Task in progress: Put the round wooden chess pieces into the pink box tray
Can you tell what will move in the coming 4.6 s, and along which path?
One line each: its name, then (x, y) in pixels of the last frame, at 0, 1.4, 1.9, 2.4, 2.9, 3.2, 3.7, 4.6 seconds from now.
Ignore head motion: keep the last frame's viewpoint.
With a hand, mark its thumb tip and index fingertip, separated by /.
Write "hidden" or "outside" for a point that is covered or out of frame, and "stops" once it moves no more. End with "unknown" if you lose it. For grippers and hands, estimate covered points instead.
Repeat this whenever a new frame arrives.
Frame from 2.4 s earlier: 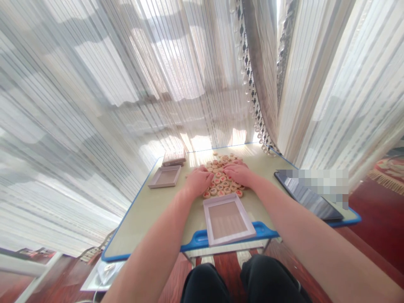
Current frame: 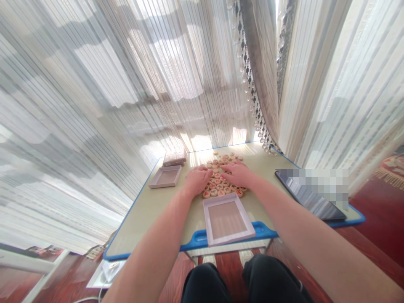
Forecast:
left hand: (212, 171)/(211, 176) (215, 174)/(214, 178) (214, 173)/(214, 176) (214, 173)/(215, 177) (210, 172)/(210, 176) (192, 173)/(200, 167) (204, 176)/(209, 177) (205, 175)/(209, 176)
right hand: (221, 175)/(220, 168) (217, 177)/(216, 175) (216, 181)/(214, 175) (215, 181)/(215, 174) (216, 176)/(219, 171) (219, 175)/(220, 176) (219, 175)/(221, 178) (224, 165)/(223, 163)

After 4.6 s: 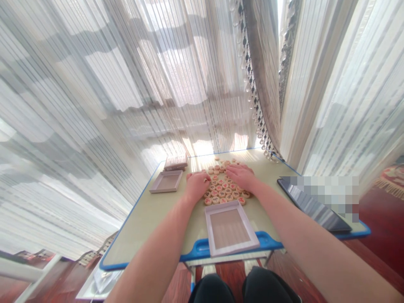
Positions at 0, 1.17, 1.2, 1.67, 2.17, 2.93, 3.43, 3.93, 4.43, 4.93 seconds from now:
left hand: (207, 181)/(210, 182) (204, 180)/(208, 174) (204, 180)/(208, 174) (204, 179)/(208, 175) (203, 180)/(207, 176) (216, 172)/(212, 169) (213, 173)/(212, 177) (212, 175)/(213, 176) (213, 176)/(213, 178) (202, 180)/(210, 174)
right hand: (226, 171)/(225, 169) (236, 177)/(232, 175) (235, 177)/(232, 174) (232, 176)/(232, 174) (240, 170)/(235, 171) (236, 169)/(235, 169) (237, 173)/(232, 172) (237, 173)/(235, 169) (237, 173)/(232, 171) (236, 175)/(233, 176)

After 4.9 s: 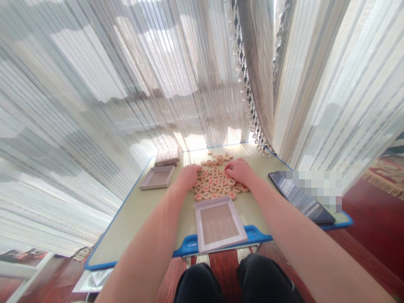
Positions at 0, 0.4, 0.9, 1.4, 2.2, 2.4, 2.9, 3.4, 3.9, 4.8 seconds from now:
left hand: (193, 175)/(202, 170) (197, 167)/(198, 168) (198, 171)/(199, 167) (197, 169)/(200, 169) (207, 169)/(208, 171) (204, 170)/(203, 173) (201, 169)/(204, 169) (202, 171)/(203, 174) (202, 167)/(203, 171) (188, 155)/(189, 161)
right hand: (228, 170)/(226, 171) (231, 169)/(226, 170) (232, 170)/(228, 168) (230, 171)/(232, 171) (232, 166)/(229, 165) (232, 166)/(229, 166) (232, 168)/(230, 167) (232, 166)/(231, 166) (230, 185)/(232, 181) (208, 186)/(204, 189)

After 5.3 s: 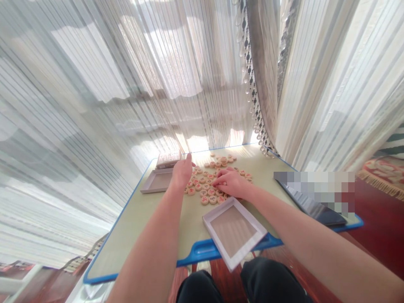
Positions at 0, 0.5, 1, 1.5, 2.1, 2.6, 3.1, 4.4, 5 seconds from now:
round wooden chess piece: hidden hidden hidden hidden hidden hidden (217, 183) (212, 212) (209, 210)
left hand: (191, 156)/(196, 168) (191, 156)/(197, 170) (190, 156)/(196, 169) (192, 157)/(196, 169) (208, 207)/(200, 206) (204, 208)/(201, 208) (205, 206)/(201, 207) (204, 211)/(199, 209) (205, 203)/(202, 206)
right hand: (217, 185)/(213, 187) (216, 186)/(213, 185) (217, 186)/(213, 187) (217, 186)/(213, 186) (215, 188)/(212, 186) (214, 187)/(212, 185) (216, 186)/(215, 184) (219, 212)/(214, 211) (213, 220)/(209, 213)

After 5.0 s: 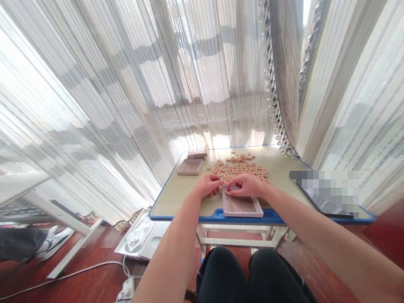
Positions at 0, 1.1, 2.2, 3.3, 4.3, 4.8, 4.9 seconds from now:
left hand: (224, 182)/(222, 185) (226, 186)/(222, 188) (211, 171)/(210, 176) (218, 177)/(221, 176) stops
right hand: (230, 193)/(227, 190) (228, 193)/(225, 192) (257, 161)/(256, 159) (256, 166)/(250, 164) (256, 169)/(259, 174) (260, 179)/(256, 179) (261, 181)/(255, 180)

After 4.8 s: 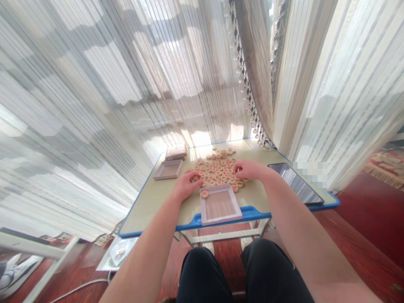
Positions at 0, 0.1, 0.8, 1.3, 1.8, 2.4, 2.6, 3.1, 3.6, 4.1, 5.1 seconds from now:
round wooden chess piece: hidden hidden (236, 176) (212, 202) (208, 203) (204, 206) (203, 206) (200, 206) (200, 205) (199, 200) (199, 200)
left hand: (202, 181)/(200, 178) (200, 181)/(200, 178) (194, 180)/(197, 181) (194, 178)/(192, 172) (193, 177)/(193, 176) (192, 176)/(193, 178) (192, 176)/(193, 178) (192, 176)/(193, 179) (192, 176)/(193, 179) (191, 177)/(194, 179) (189, 175)/(192, 177)
right hand: (240, 177)/(236, 177) (240, 179)/(235, 178) (237, 178)/(234, 176) (211, 205)/(213, 201) (212, 203)/(219, 201) (210, 205)/(215, 205) (210, 206)/(214, 204) (207, 206)/(208, 204) (207, 205)/(207, 201) (216, 194)/(214, 198) (215, 182)/(207, 188)

